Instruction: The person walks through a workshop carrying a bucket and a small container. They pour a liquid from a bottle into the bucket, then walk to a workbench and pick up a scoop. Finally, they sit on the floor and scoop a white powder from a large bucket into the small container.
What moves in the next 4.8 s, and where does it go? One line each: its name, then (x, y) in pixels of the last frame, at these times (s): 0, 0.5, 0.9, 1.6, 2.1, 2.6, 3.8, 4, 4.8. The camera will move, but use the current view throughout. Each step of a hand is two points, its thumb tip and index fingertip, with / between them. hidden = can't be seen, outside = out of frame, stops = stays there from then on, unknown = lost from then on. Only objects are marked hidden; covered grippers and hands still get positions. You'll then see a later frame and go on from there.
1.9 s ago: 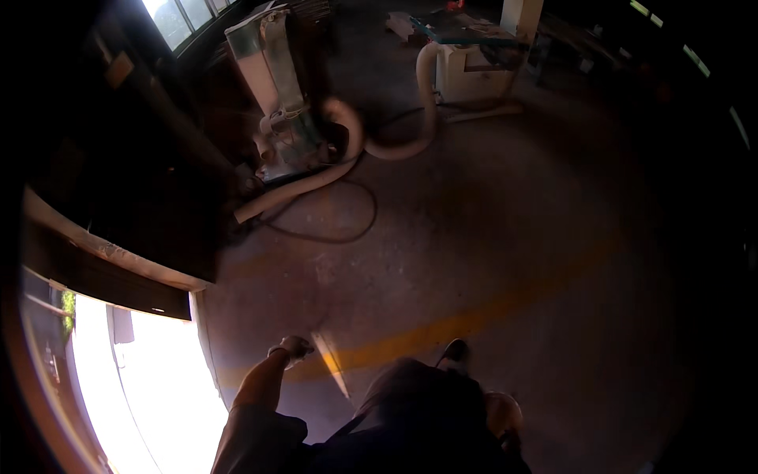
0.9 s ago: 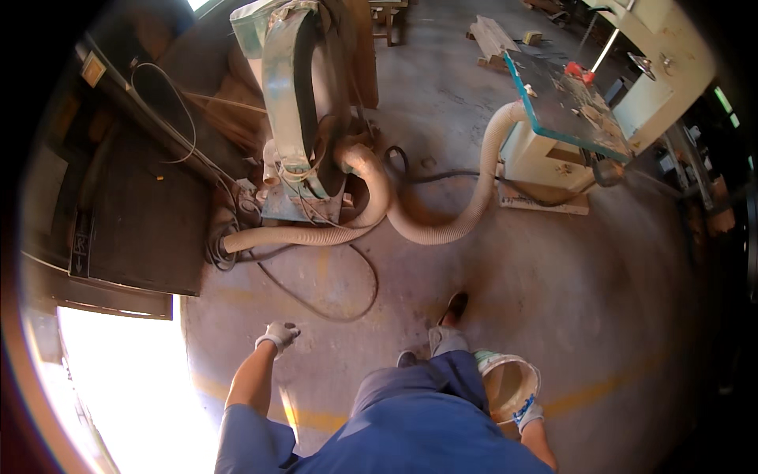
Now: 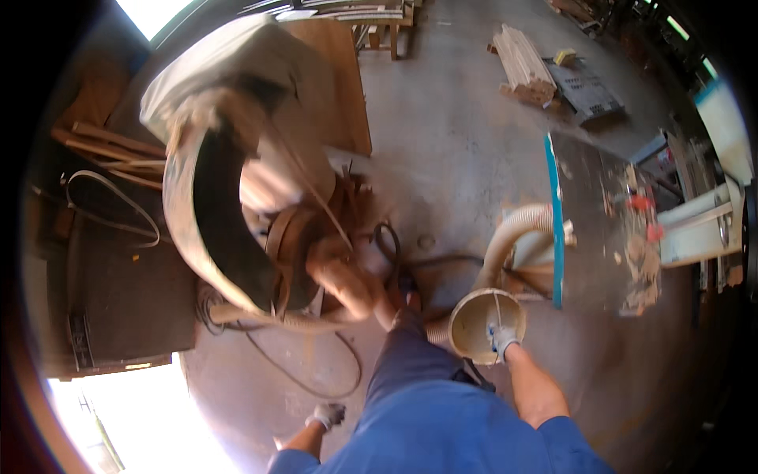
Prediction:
white plastic bucket: (487, 326) (433, 237) (424, 180) (503, 146) (537, 132) (509, 89) (481, 10) (499, 16) (535, 39)
left hand: (341, 408)/(342, 409) (341, 371)/(340, 374) (359, 293)/(356, 294) (391, 103)/(387, 105) (457, 22)/(455, 22) (462, 15)/(460, 17) (446, 5)/(444, 8) (450, 3)/(449, 6) outside
right hand: (487, 326)/(487, 336) (441, 230)/(442, 244) (422, 163)/(422, 181) (511, 143)/(510, 148) (556, 131)/(553, 130) (521, 87)/(516, 91) (492, 11)/(490, 12) (508, 17)/(506, 17) (546, 43)/(542, 41)

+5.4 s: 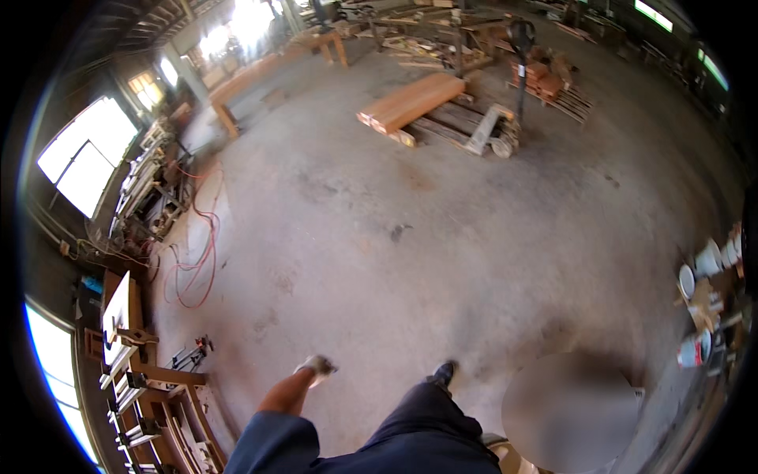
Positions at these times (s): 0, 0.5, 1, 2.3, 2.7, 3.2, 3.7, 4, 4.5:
white plastic bucket: (502, 456) (576, 383) (590, 290) (603, 148) (578, 110) (526, 81) (495, 68) (489, 72) (487, 68)
left hand: (340, 365)/(339, 365) (427, 261)/(419, 262) (459, 242)/(459, 247) (529, 146)/(529, 150) (545, 148)/(545, 153) (536, 124)/(538, 129) (541, 105)/(543, 112) (557, 94)/(560, 100) (556, 93)/(559, 97)
right hand: (533, 452)/(520, 452) (581, 352)/(568, 355) (628, 298)/(616, 302) (615, 141)/(610, 144) (580, 104)/(581, 105) (531, 76)/(534, 77) (498, 63)/(501, 64) (491, 69)/(492, 69) (491, 65)/(492, 68)

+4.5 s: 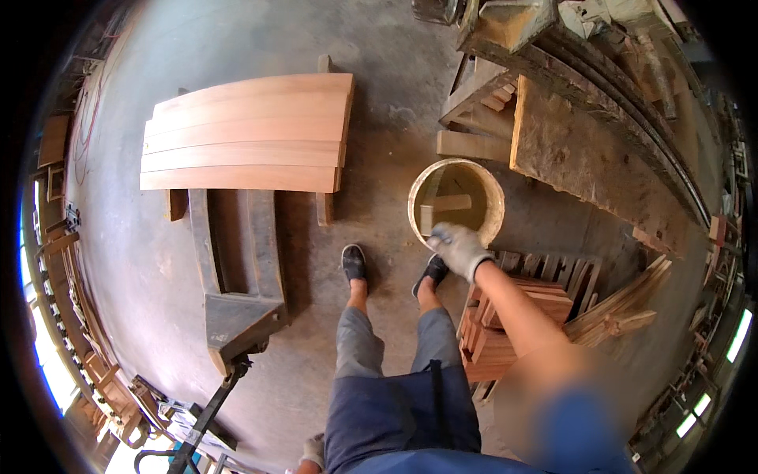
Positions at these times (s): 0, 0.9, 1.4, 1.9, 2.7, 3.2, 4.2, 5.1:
small white squeeze bottle: (451, 203) hidden hidden (456, 240) (452, 231) (449, 239) (447, 227) (464, 218)
white bottle nozzle cap: hidden hidden hidden (447, 225) (434, 219) (433, 225) (429, 225) (418, 262)
left hand: (326, 434)/(326, 433) (423, 340)/(417, 326) (417, 334)/(411, 321) (451, 239)/(443, 214) (442, 217)/(434, 225) (442, 227)/(437, 219) (431, 211)/(429, 225) (426, 242)/(423, 257)
right hand: (439, 234)/(443, 234) (450, 197)/(449, 179) (451, 209)/(454, 201) (449, 257)/(454, 238) (450, 238)/(458, 223) (442, 251)/(452, 232) (452, 231)/(456, 212) (454, 211)/(469, 210)

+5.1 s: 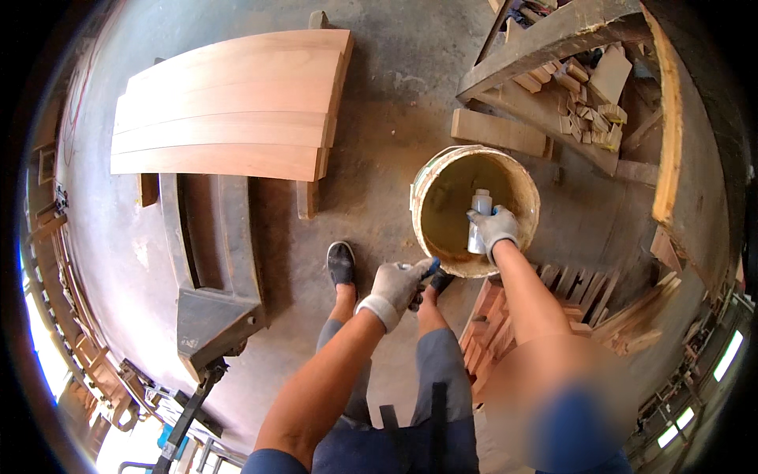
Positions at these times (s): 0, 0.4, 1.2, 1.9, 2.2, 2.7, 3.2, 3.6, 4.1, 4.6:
small white squeeze bottle: (480, 222) (478, 210) (474, 209) (478, 203) (483, 203) (485, 243) (482, 250) (494, 255) stops
white bottle nozzle cap: (420, 286) (400, 288) (395, 289) (398, 278) (408, 263) (466, 233) stops
left hand: (433, 260)/(428, 279) (423, 284)/(413, 298) (418, 288)/(408, 297) (414, 279)/(405, 273) (424, 270)/(413, 253) (476, 247)/(470, 213) (478, 237)/(456, 241) (465, 259)/(486, 217) (485, 252)/(481, 215) (481, 246)/(470, 221)
right hand: (470, 214)/(487, 213) (476, 219)/(479, 222) (476, 215)/(480, 217) (468, 206)/(481, 209) (471, 209)/(490, 197) (471, 254)/(490, 224) (482, 265)/(492, 232) (477, 270)/(485, 234) stops

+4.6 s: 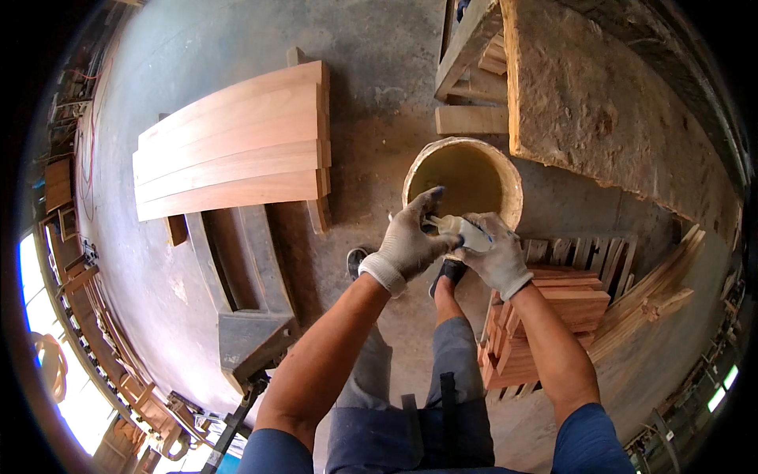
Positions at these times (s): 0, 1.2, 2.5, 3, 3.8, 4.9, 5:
left hand: (457, 228)/(446, 207) (463, 237)/(452, 229) (406, 299)/(392, 287) (305, 350)/(301, 346) (336, 396)/(332, 390) (362, 432)/(361, 428) (361, 432)/(361, 429)
right hand: (458, 250)/(467, 218) (457, 262)/(461, 236) (489, 262)/(499, 255) outside unknown

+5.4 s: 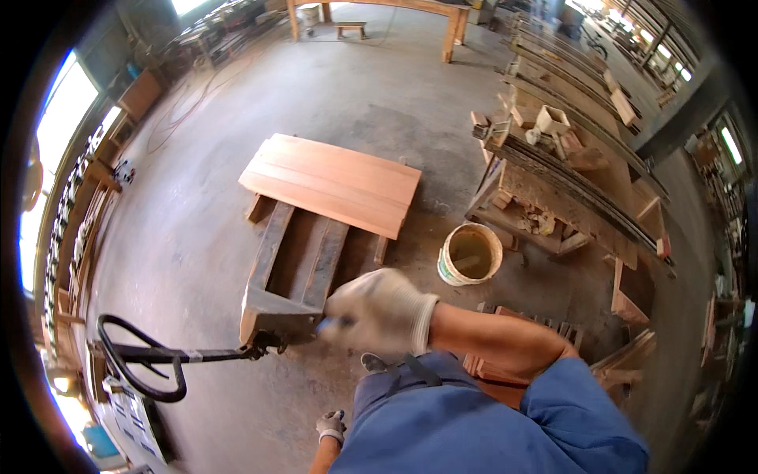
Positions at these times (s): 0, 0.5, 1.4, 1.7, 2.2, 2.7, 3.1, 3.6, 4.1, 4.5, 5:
square hopper glue scoop with handle: (552, 122) (552, 122) (558, 128) (567, 118) (519, 121) (404, 205) (338, 317) (346, 418) (344, 439) outside outside
glue-crusted square tray stand: (533, 136) (533, 136) (533, 136) (533, 136) (533, 136) (533, 136) (549, 147) (544, 139) (470, 183) (347, 288) (229, 422)
left hand: (339, 412)/(338, 414) (328, 363)/(326, 364) (370, 367)/(369, 371) (376, 364)/(376, 369) (446, 251)/(440, 251) (418, 227)/(424, 232) (353, 337)/(358, 341) (365, 420)/(369, 423) (371, 422)/(375, 427) (391, 460)/(397, 461) (452, 460)/(454, 449)
right hand: (333, 332)/(347, 321) (543, 337)/(541, 349) (549, 161)/(551, 166) (561, 150)/(563, 156) (520, 171)/(522, 168) (489, 214)/(484, 199) (562, 148)/(566, 154) (557, 146)/(557, 149) (489, 182)/(493, 185) (359, 281)/(365, 280) (249, 420)/(255, 426)

